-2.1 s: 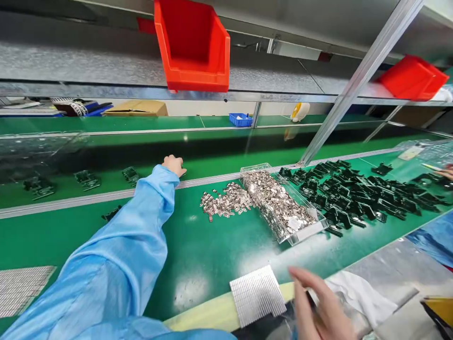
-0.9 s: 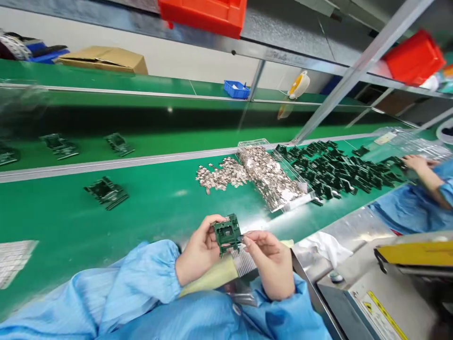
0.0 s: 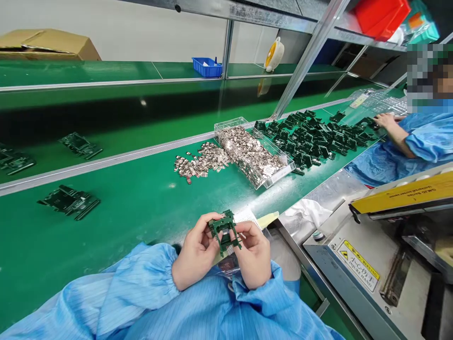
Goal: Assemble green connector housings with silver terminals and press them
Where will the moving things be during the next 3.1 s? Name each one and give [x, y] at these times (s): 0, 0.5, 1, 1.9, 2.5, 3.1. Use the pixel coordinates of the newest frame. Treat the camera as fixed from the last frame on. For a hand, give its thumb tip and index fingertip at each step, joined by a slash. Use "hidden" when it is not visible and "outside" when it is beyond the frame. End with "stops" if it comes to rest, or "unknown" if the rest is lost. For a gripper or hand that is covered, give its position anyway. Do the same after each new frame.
green connector housing: [225, 232] [232, 250] [248, 208] [248, 221] [256, 224] [260, 240]
left hand: [224, 234]/[222, 220] [239, 248]/[240, 233] [266, 220]/[257, 207] [260, 224]/[253, 212] [255, 231]/[255, 216] [265, 246]/[270, 230]
right hand: [231, 231]/[233, 232] [258, 251]/[257, 252] [252, 239]/[248, 245] [269, 245]/[266, 243] [259, 228]/[260, 233] [279, 266]/[292, 229]

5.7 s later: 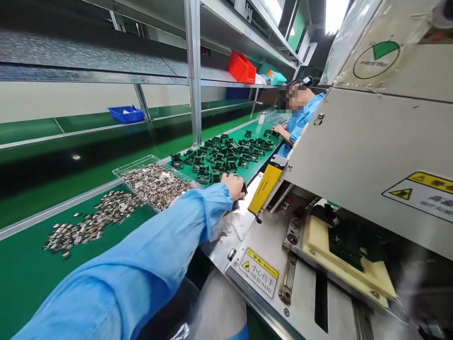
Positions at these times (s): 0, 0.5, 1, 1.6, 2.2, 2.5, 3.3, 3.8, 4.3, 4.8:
green connector housing: outside outside outside outside outside outside outside outside outside [39, 320]
small silver terminal: hidden hidden hidden hidden [32, 297] [39, 321] [62, 333] [47, 339] hidden hidden
left hand: [244, 194]/[240, 185] [150, 194]/[147, 177] outside [7, 210]/outside outside outside outside/[43, 310] outside/[55, 317] outside/[71, 324] [86, 308]/[87, 285]

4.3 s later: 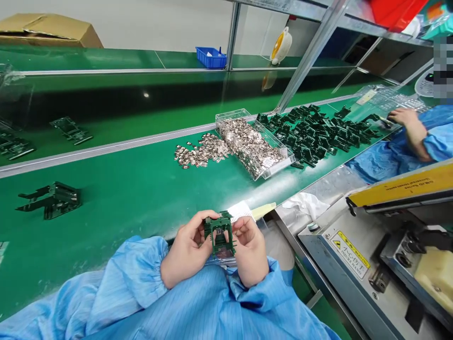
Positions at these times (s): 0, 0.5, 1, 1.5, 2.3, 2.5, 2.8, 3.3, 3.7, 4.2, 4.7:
green connector housing: [220, 234] [231, 210] [254, 210] [252, 206] [243, 207] [244, 209] [248, 206] [240, 211] [250, 185] [249, 189] [260, 193]
left hand: [220, 233]/[220, 219] [232, 215]/[225, 201] [247, 212]/[244, 196] [248, 209]/[246, 195] [240, 214]/[239, 198] [238, 214]/[240, 200] [241, 209]/[242, 195] [229, 217]/[229, 189] [130, 229]/[125, 217] [127, 228]/[124, 221] [129, 229]/[123, 222]
right hand: [223, 233]/[235, 230] [257, 236]/[251, 236] [246, 227]/[239, 235] [253, 246]/[249, 248] [244, 210]/[243, 213] [244, 210]/[254, 207] [246, 206]/[255, 191] [248, 219]/[254, 191] [248, 191]/[259, 176] [250, 190]/[255, 178] [258, 198]/[267, 184]

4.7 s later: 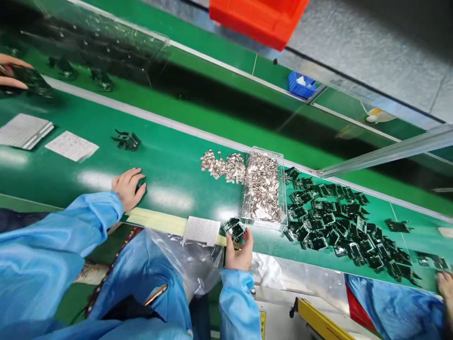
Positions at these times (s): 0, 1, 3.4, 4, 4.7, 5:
green connector housing: [234, 230] [233, 223] [233, 223] [230, 255] outside outside
left hand: [145, 185]/[145, 177] [119, 236]/[129, 221] [160, 248]/[156, 246] [216, 279]/[237, 265] outside [215, 324]/[230, 309]
right hand: [229, 233]/[246, 227] outside/[172, 312] unknown

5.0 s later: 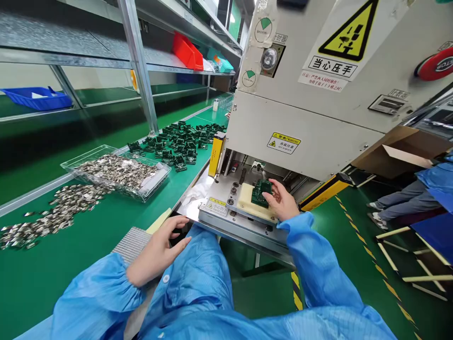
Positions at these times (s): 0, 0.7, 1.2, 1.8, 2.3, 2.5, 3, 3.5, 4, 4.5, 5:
green connector housing: outside outside outside outside outside outside outside [52, 262] [58, 273] [79, 275] [129, 229]
small silver terminal: hidden hidden hidden hidden hidden [91, 210] [76, 218] [71, 259] hidden hidden hidden
left hand: [189, 236]/[189, 221] [199, 203]/[199, 201] [203, 196]/[201, 198] outside outside [2, 319]/outside [4, 293]/outside [52, 275]/[32, 260] [54, 279]/[42, 268] [73, 277]/[69, 264] [125, 236]/[123, 221]
right hand: [263, 193]/[267, 181] [304, 259]/[306, 246] unknown

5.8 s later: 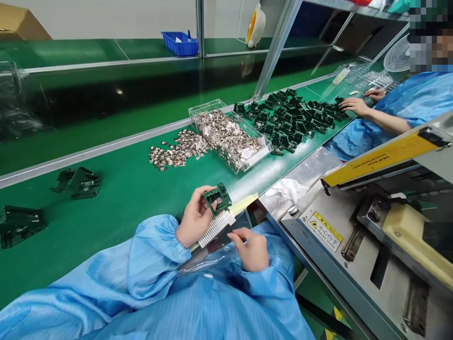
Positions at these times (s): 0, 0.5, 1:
green connector housing: [217, 199] [222, 207] [231, 223]
left hand: [219, 201]/[215, 190] [219, 215]/[220, 200] [226, 226]/[231, 211]
right hand: [230, 230]/[230, 236] [226, 211]/[225, 214] [228, 223]/[245, 215]

